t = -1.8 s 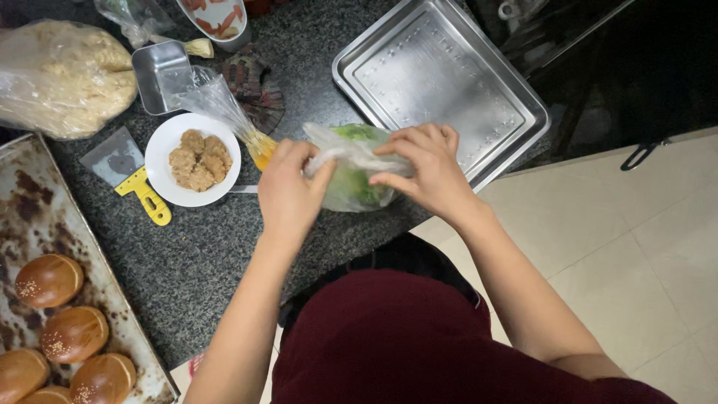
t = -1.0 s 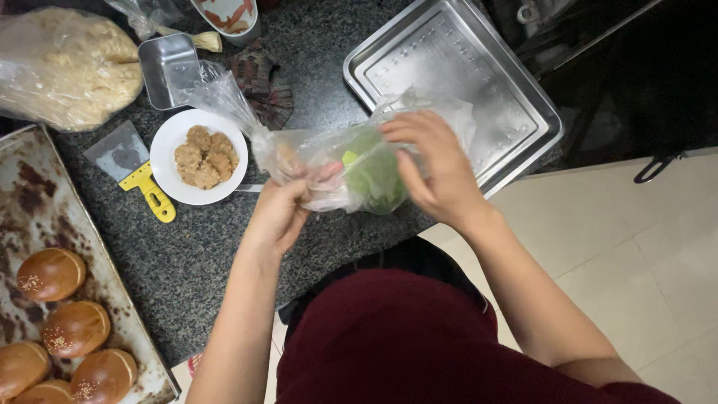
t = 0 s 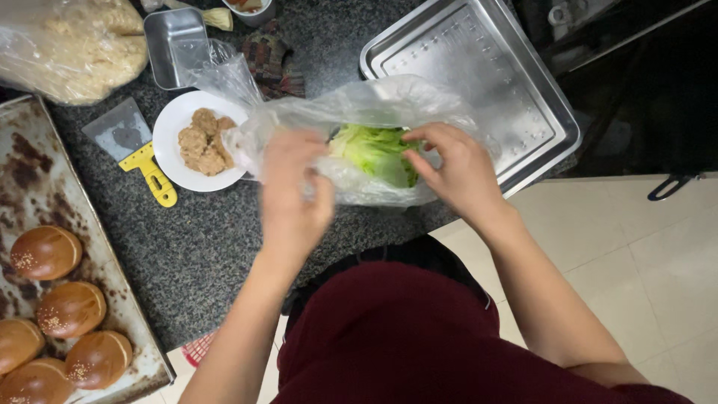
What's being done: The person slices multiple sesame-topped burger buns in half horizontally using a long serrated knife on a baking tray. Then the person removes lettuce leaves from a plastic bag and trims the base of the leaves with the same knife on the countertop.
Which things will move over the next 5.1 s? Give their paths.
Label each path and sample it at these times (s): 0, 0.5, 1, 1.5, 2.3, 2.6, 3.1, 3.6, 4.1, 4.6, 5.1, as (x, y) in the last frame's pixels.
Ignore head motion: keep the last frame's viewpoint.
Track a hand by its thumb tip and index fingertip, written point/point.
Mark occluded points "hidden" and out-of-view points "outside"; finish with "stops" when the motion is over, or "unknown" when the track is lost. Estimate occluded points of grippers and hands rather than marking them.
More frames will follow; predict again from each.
clear plastic bag: (359, 144) (357, 142) (362, 111) (365, 122) (369, 125) (367, 130) (371, 118) (363, 127) (363, 127) (368, 127) (362, 140)
small lettuce leaf: hidden hidden hidden hidden hidden hidden (378, 106) (286, 146) (186, 244) (169, 242) (169, 242)
left hand: (318, 177)/(321, 152) (327, 159)/(325, 134) (337, 112)/(345, 102) (325, 131)/(349, 113) (340, 99)/(341, 94) (333, 107)/(339, 102) (357, 106)/(351, 102) (273, 168)/(278, 161) (196, 255)/(175, 247) (329, 157)/(338, 140) (331, 148)/(331, 128)
right hand: (406, 154)/(407, 139) (409, 173)/(418, 110) (408, 148)/(421, 101) (415, 167)/(423, 130) (413, 165)/(417, 133) (412, 169)/(416, 138) (414, 164)/(416, 136) (404, 143)/(396, 135) (322, 157)/(313, 154) (367, 181)/(375, 147) (365, 226)/(368, 206)

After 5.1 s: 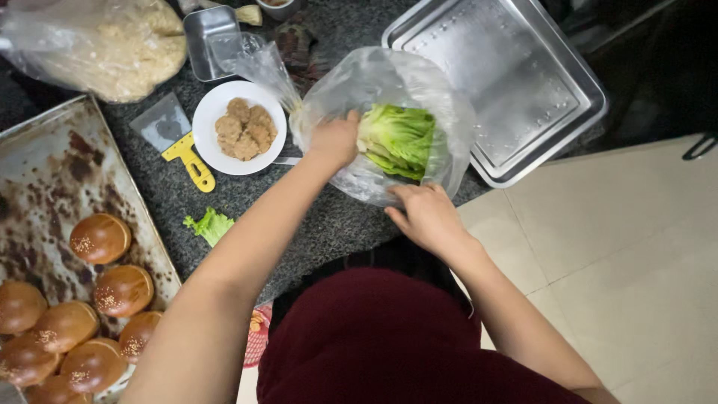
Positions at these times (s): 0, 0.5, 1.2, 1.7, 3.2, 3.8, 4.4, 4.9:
clear plastic bag: (384, 126) (389, 133) (397, 137) (390, 135) (390, 123) (363, 112) (349, 74) (318, 73)
head of lettuce: (396, 139) (394, 149) (401, 144) (395, 139) (311, 90) (329, 157) (264, 204) (240, 209)
left hand: (352, 138)/(351, 118) (361, 156)/(351, 117) (364, 150)/(357, 138) (365, 145)/(346, 148) (275, 150)/(288, 159) (295, 207)/(302, 204) (253, 258)/(266, 254) (261, 250)/(272, 245)
right hand: (388, 211)/(391, 191) (410, 193)/(420, 197) (447, 161)/(456, 140) (439, 153)/(450, 130) (410, 79)/(467, 18) (408, 6)/(387, 47) outside (328, 25)/outside

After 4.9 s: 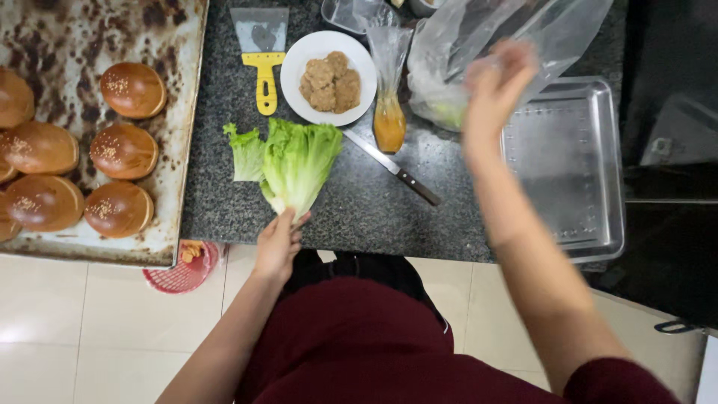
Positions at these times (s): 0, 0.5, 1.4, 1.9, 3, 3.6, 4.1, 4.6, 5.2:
head of lettuce: (298, 164) (314, 176) (333, 184) (323, 202) (313, 200) (318, 198) stops
long serrated knife: (388, 164) (393, 168) (388, 190) (384, 182) (361, 195) (369, 202) (377, 206) (372, 198) (364, 185)
left hand: (292, 210)/(301, 210) (344, 221)/(349, 228) (351, 194)/(348, 160) (323, 228)/(325, 168) (339, 221)/(305, 166) (334, 213)/(313, 173) (335, 212)/(314, 179) stops
right hand: (488, 73)/(510, 48) (416, 201)/(419, 180) (416, 245)/(421, 236) (407, 239)/(411, 231) (388, 237)/(385, 218) (391, 240)/(389, 223) (399, 246)/(395, 227) (398, 242)/(394, 224) (387, 226)/(385, 211)

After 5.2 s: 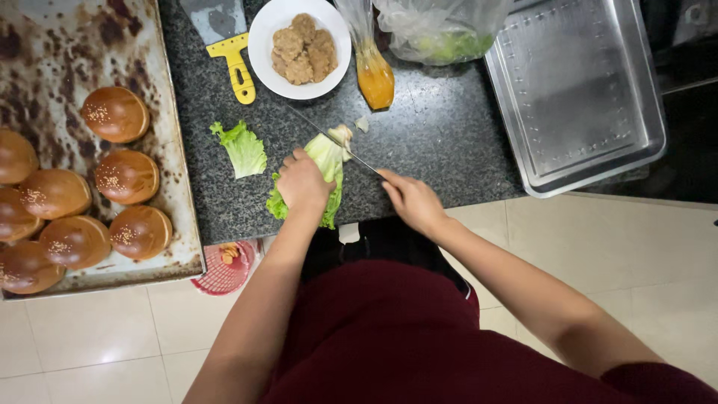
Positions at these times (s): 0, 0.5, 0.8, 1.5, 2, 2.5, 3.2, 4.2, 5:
head of lettuce: (312, 176) (315, 181) (305, 187) (256, 167) (310, 148) (351, 128) (347, 136) (307, 170) (307, 170)
long serrated knife: (346, 149) (356, 150) (385, 139) (354, 141) (411, 102) (456, 90) (382, 86) (322, 126) (346, 114)
lettuce stem end: (342, 136) (353, 135) (374, 129) (394, 141) stops
large lettuce leaf: hidden hidden hidden hidden hidden hidden (352, 120) (305, 167) (298, 152)
left hand: (335, 183)/(300, 157) (336, 183)/(300, 157) (323, 189)/(294, 154) (274, 157)/(285, 131) (352, 142)/(364, 127) (395, 145)/(414, 116) (367, 146)/(348, 138) (298, 193)/(309, 169) (302, 180)/(311, 177)
right hand: (385, 185)/(380, 170) (401, 189)/(395, 174) (424, 180)/(421, 167) (398, 194)/(401, 181) (420, 172)/(419, 164) (451, 164)/(452, 154) (389, 156)/(401, 142) (329, 182)/(332, 166) (330, 167)/(337, 148)

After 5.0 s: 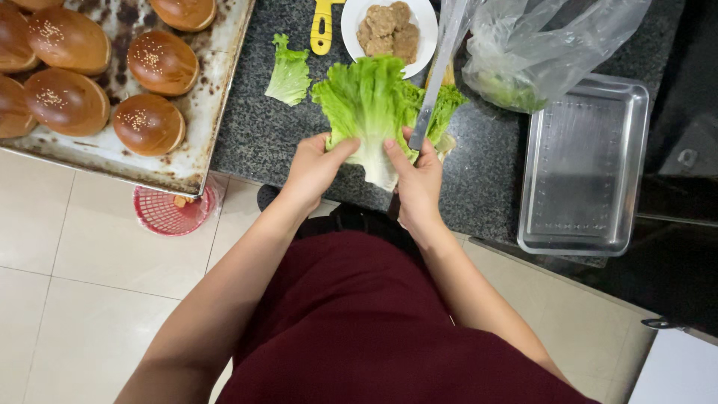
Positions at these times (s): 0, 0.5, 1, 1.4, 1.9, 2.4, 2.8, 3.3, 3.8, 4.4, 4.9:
long serrated knife: (429, 101) (420, 107) (417, 101) (424, 92) (344, 105) (344, 94) (348, 96) (351, 94) (355, 96) (362, 101) (346, 102)
large lettuce leaf: (365, 114) (355, 108) (357, 96) (329, 84) (334, 80) (345, 85) (349, 84) (344, 79) (345, 78) (361, 88) (355, 97)
left hand: (355, 142)/(360, 144) (353, 133)/(354, 134) (354, 122)/(357, 127) (326, 106)/(320, 101) (341, 108)/(330, 102) (348, 109)/(338, 101) (352, 109)/(343, 103) (353, 107)/(350, 109) (353, 108)/(351, 113) (363, 119)/(364, 122) (358, 128)/(361, 131)
right hand: (390, 142)/(400, 128) (384, 144)/(390, 145) (375, 152)/(385, 141) (414, 164)/(413, 139) (377, 177)/(372, 150) (379, 164)/(370, 145) (378, 164)/(369, 146) (380, 161)/(370, 144) (383, 161)/(372, 144) (389, 158)/(386, 173) (383, 167)/(378, 176)

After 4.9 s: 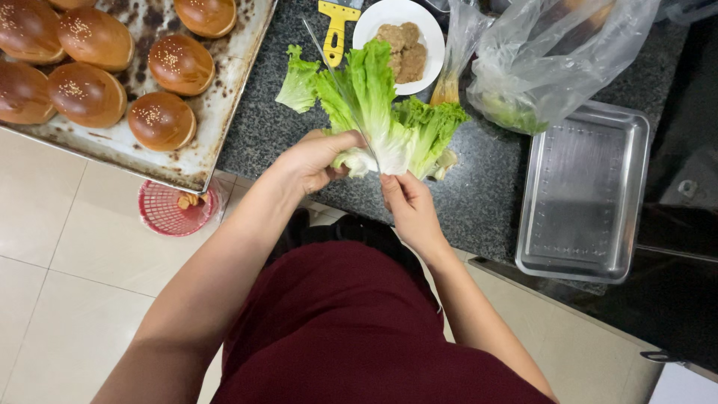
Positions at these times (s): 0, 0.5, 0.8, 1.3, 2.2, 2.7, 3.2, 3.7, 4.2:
long serrated knife: (352, 113) (361, 113) (362, 112) (372, 102) (367, 93) (372, 104) (377, 96) (376, 92) (345, 106)
large lettuce leaf: (361, 109) (368, 117) (371, 119) (380, 128) (357, 117) (351, 119) (352, 128) (312, 132) (261, 133)
narrow strip of lettuce leaf: hidden hidden hidden hidden (411, 140) (405, 136) (402, 123) (392, 114) (342, 151)
left hand: (362, 139)/(365, 142) (369, 149)/(373, 147) (373, 150)/(377, 148) (381, 162)/(388, 155) (371, 131)/(379, 126) (369, 134)/(375, 128) (368, 141)/(372, 130) (322, 146)/(323, 139) (277, 135)/(277, 130)
right hand: (384, 178)/(378, 187) (387, 179)/(381, 188) (388, 179)/(384, 189) (396, 165)/(391, 172) (390, 168)/(386, 140) (383, 161)/(379, 137) (387, 149)/(383, 125) (386, 150)/(387, 126) (369, 163)/(355, 150)

